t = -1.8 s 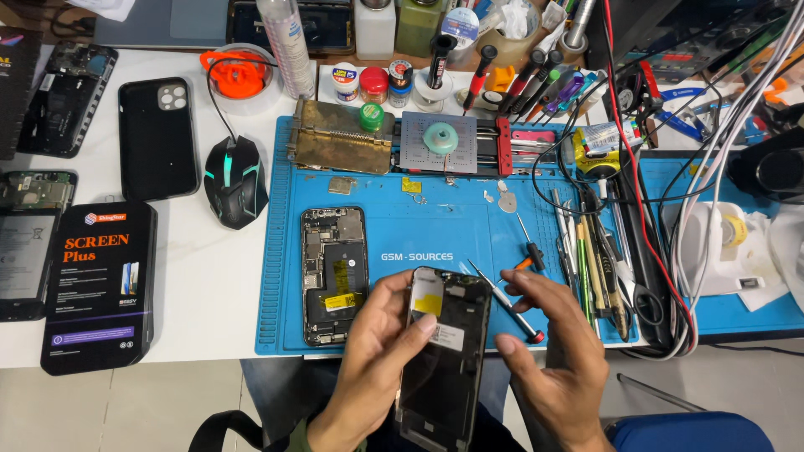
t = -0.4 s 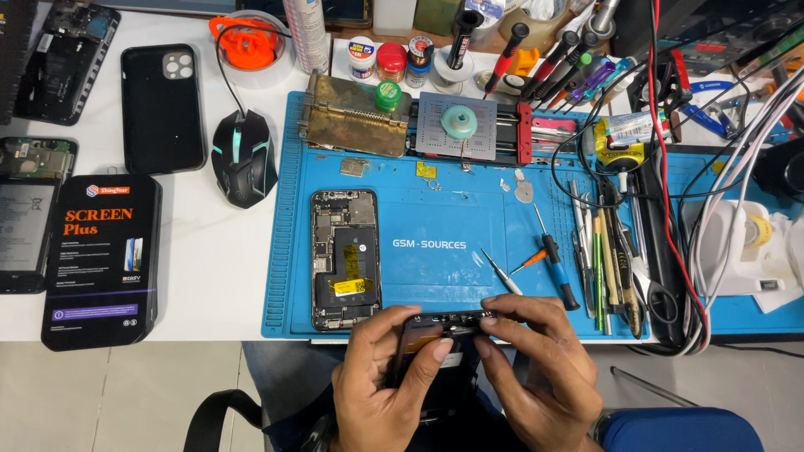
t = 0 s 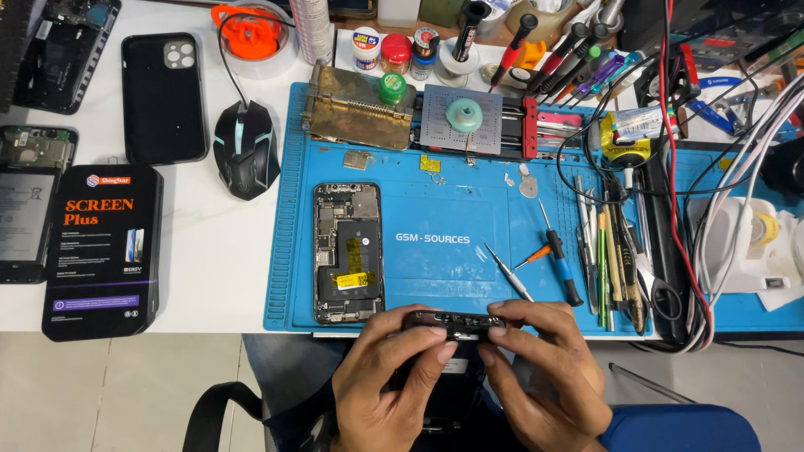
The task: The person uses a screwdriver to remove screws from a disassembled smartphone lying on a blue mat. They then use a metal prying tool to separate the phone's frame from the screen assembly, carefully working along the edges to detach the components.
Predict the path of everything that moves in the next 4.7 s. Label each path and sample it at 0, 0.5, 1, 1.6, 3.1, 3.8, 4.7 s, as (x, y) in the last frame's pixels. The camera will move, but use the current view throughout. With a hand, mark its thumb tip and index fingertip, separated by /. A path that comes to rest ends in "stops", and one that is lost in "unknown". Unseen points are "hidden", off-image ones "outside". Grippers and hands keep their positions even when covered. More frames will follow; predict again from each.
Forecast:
phone screen assembly: (450, 358) (462, 374) (467, 383) (470, 386) (468, 377) (460, 371) (463, 337)
small black earpiece flex cable: (466, 330) (477, 359) (484, 365) (486, 366) (484, 360) (473, 340) (476, 311)
left hand: (446, 347)/(438, 329) (461, 367)/(449, 357) (462, 377)/(453, 365) (462, 384)/(464, 375) (466, 372)/(456, 363) (456, 351)/(445, 338) (459, 324)/(456, 314)
right hand: (483, 343)/(500, 331) (490, 380)/(512, 368) (503, 389)/(520, 370) (500, 375)/(520, 362) (510, 393)/(520, 366) (624, 329)/(625, 307) (521, 326)/(508, 299)

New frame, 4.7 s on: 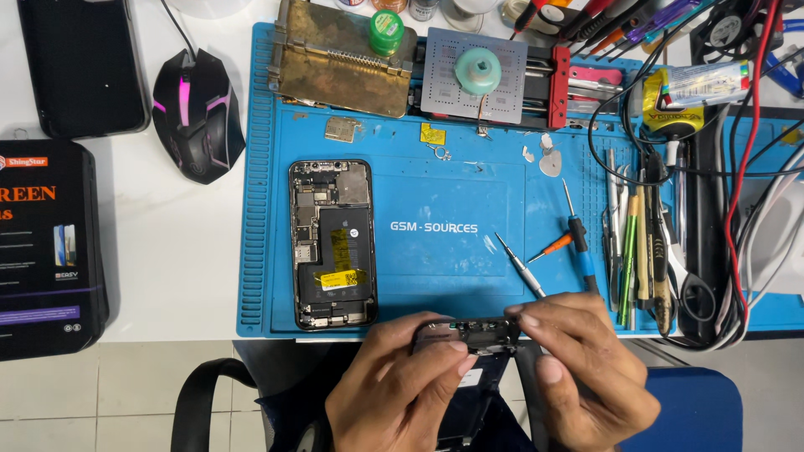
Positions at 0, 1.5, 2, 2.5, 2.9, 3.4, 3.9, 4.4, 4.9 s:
phone screen assembly: (470, 370) (462, 340) (466, 334) (461, 335) (462, 330) stops
curved metal tweezers: (613, 249) (613, 249) (613, 249) (620, 239) (616, 268) (539, 303) (538, 302) (534, 308) (530, 306)
small black earpiece flex cable: (486, 338) (479, 310) (482, 295) (475, 299) (478, 297) stops
left hand: (466, 355)/(462, 348) (457, 326)/(448, 309) (462, 311)/(452, 295) (457, 312)/(447, 299) (459, 310)/(450, 296) (457, 311)/(449, 299) (461, 314)/(453, 301) stops
right hand: (542, 360)/(526, 319) (678, 266)/(673, 247) (587, 265)/(595, 242) (624, 246)/(629, 241) (613, 285)/(615, 234) (526, 316)/(522, 290) (524, 320)/(520, 292) (524, 323)/(518, 295) (514, 316)/(512, 288)

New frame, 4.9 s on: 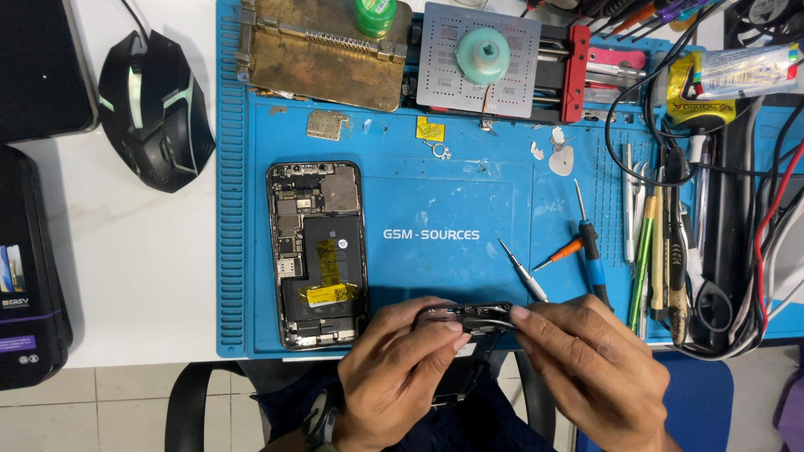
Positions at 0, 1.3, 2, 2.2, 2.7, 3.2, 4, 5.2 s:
phone screen assembly: (465, 350) (475, 398) (486, 410) (486, 411) (488, 417) (489, 425) stops
curved metal tweezers: (536, 325) (585, 402) (599, 413) (601, 424) (610, 434) (606, 443) outside outside
small black earpiece flex cable: (484, 321) (499, 385) (508, 404) (508, 407) (511, 412) stops
left hand: (461, 336)/(453, 323) (474, 391)/(466, 385) (485, 415)/(477, 407) (485, 416)/(475, 407) (486, 423)/(476, 413) (489, 428)/(479, 426) (485, 420)/(479, 418) (490, 421)/(483, 425)
right hand: (518, 335)/(517, 307) (582, 399)/(543, 380) (570, 404)/(534, 381) (582, 419)/(539, 397) (583, 411)/(546, 397) (587, 429)/(538, 397) outside/(564, 406) outside/(554, 407)

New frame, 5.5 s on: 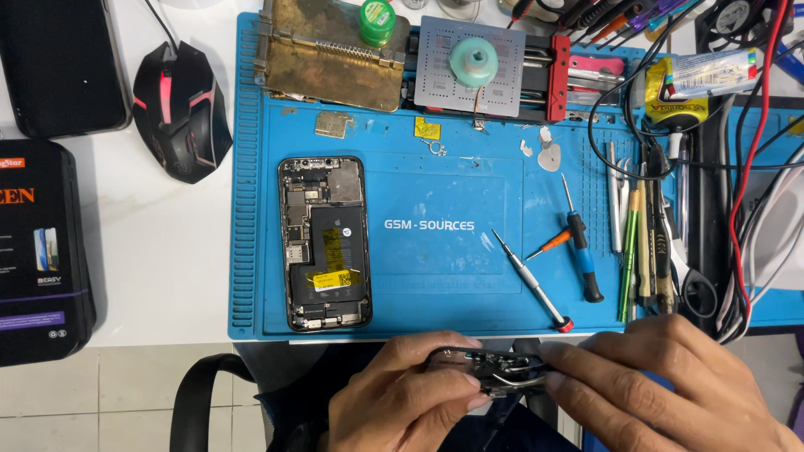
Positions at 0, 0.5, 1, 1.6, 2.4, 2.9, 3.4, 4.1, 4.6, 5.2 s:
curved metal tweezers: (564, 372) (565, 384) (569, 389) (563, 390) (559, 379) (559, 381) (562, 385) (605, 386) (591, 390) (569, 383)
left hand: (481, 385)/(475, 379) (485, 388)/(475, 390) (489, 396)/(479, 394) (489, 391)/(476, 395) (485, 382)/(470, 383) (487, 390)/(468, 382) (485, 393)/(471, 391) stops
right hand: (570, 410)/(548, 377) (572, 402)/(550, 387) (567, 405)/(546, 391) (581, 402)/(549, 387) (550, 404)/(543, 382) (551, 399)/(548, 384) (550, 410)/(544, 383) (587, 400)/(583, 373) (579, 398)/(567, 334) (559, 380)/(544, 343)

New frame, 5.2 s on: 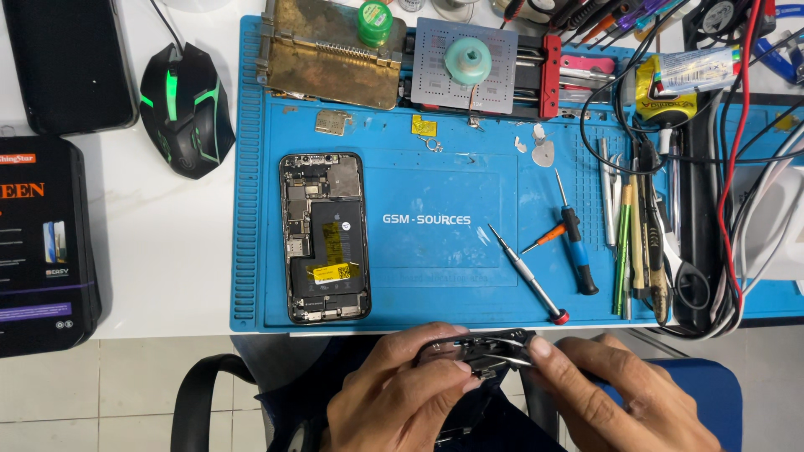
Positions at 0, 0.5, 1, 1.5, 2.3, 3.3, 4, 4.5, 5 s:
phone screen assembly: (474, 378) (473, 379) (476, 378) (461, 369) (456, 374) (402, 298) (174, 280) (184, 265) (155, 247)
curved metal tweezers: (558, 363) (550, 357) (562, 356) (602, 269) (623, 287) stops
small black earpiece flex cable: (491, 359) (492, 360) (495, 361) (480, 334) (478, 332) (526, 242) (448, 246) (445, 240) (410, 245)
left hand: (472, 368)/(465, 372) (475, 374)/(466, 371) (474, 372)/(464, 370) (458, 350)/(447, 340) (456, 341)/(443, 329) (372, 273)/(329, 205) (151, 243)/(106, 209) (159, 239)/(135, 215) (192, 254)/(142, 220)
right hand: (552, 367)/(536, 330) (531, 363)/(527, 327) (546, 359)/(548, 329) (584, 259)/(593, 240) (503, 342)/(510, 323) (550, 262)/(559, 256) (467, 258)/(473, 250) (468, 259)/(474, 254) (429, 256)/(428, 250)

